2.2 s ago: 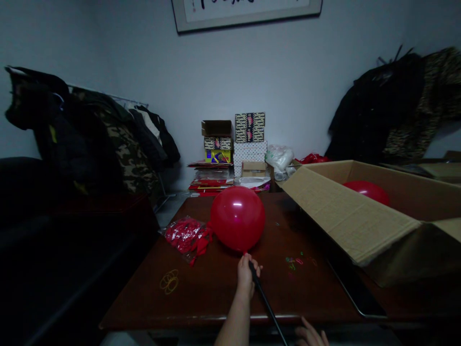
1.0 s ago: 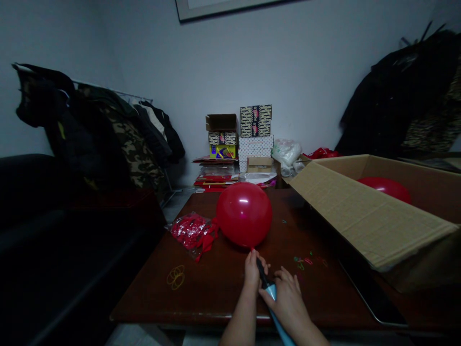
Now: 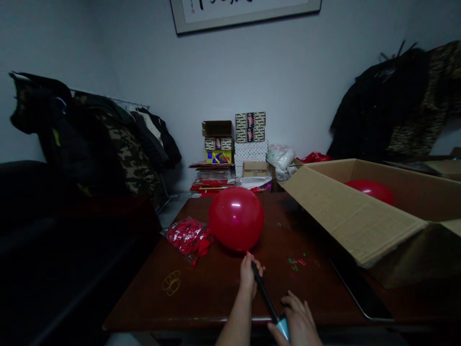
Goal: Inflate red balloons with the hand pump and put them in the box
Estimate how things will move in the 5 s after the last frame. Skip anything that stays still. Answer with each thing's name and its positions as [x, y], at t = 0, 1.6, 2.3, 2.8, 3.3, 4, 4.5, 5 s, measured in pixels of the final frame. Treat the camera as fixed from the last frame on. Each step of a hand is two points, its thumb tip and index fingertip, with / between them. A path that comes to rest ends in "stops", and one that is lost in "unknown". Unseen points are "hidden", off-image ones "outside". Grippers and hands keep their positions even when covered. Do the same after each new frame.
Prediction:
blue and black hand pump: [274, 313] [274, 313] [268, 310] [273, 312] [272, 312] [267, 304] [272, 311] [271, 311]
right hand: [272, 323]/[278, 316] [275, 330]/[281, 322] [259, 291]/[265, 281] unknown

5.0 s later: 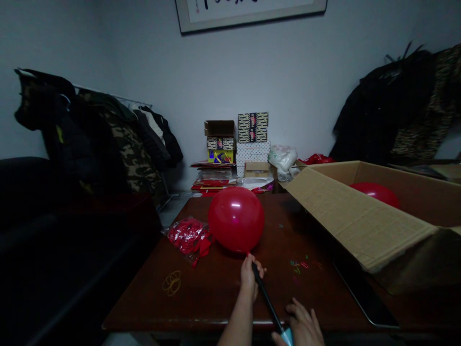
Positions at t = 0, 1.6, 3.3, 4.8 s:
inflated red balloon: [236, 219] [233, 220] [248, 218] [240, 220]

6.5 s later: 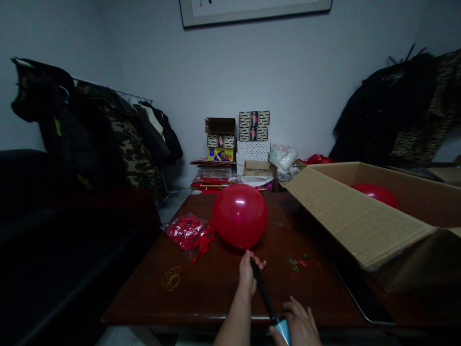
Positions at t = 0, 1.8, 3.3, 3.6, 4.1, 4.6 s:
blue and black hand pump: [273, 311] [273, 313] [272, 306] [267, 301] [274, 314] [274, 314]
right hand: [274, 329]/[279, 316] [272, 326]/[278, 315] [267, 303]/[273, 296] [259, 287]/[265, 280] unknown

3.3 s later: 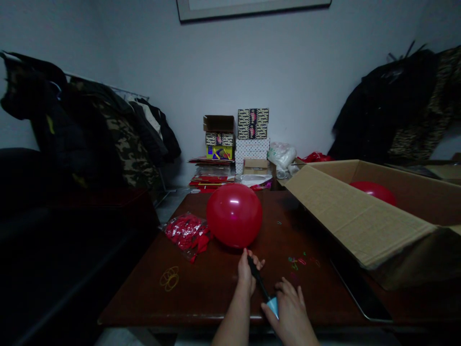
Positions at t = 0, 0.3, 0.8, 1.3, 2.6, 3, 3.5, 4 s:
blue and black hand pump: [271, 305] [266, 300] [274, 313] [273, 313] [277, 316] [268, 306] [274, 317] [275, 318]
right hand: [266, 303]/[272, 295] [258, 286]/[264, 279] unknown

